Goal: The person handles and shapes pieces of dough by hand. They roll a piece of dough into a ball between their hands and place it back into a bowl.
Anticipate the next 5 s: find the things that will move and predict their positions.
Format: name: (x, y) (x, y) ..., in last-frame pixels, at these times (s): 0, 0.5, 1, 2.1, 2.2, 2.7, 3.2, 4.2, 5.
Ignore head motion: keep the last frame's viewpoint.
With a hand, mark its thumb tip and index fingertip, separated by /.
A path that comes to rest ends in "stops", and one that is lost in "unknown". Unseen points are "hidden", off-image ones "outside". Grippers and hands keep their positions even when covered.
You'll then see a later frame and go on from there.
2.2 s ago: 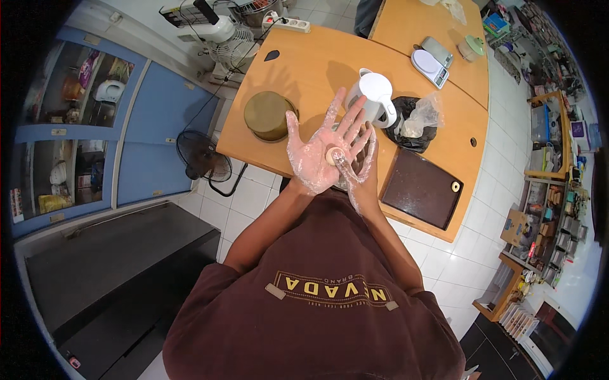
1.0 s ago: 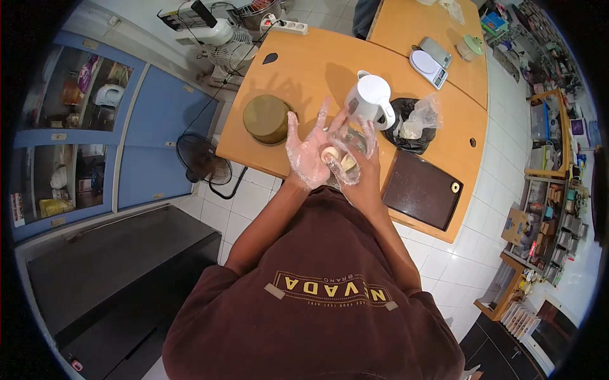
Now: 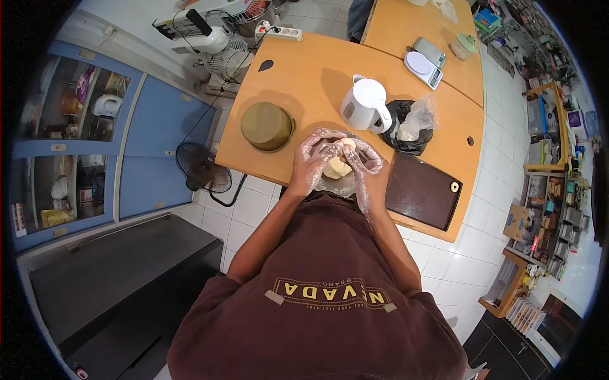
left hand: (337, 146)/(340, 134) (337, 150)/(336, 134) (338, 155)/(342, 137) (328, 146)/(334, 134) (327, 144)/(334, 133) (328, 144)/(335, 134) (327, 145)/(335, 136) (327, 158)/(335, 139) (326, 153)/(336, 137)
right hand: (345, 147)/(346, 140) (346, 148)/(345, 142) (344, 148)/(340, 145) (339, 149)/(338, 150) (337, 149)/(336, 152) (335, 150)/(334, 150) stops

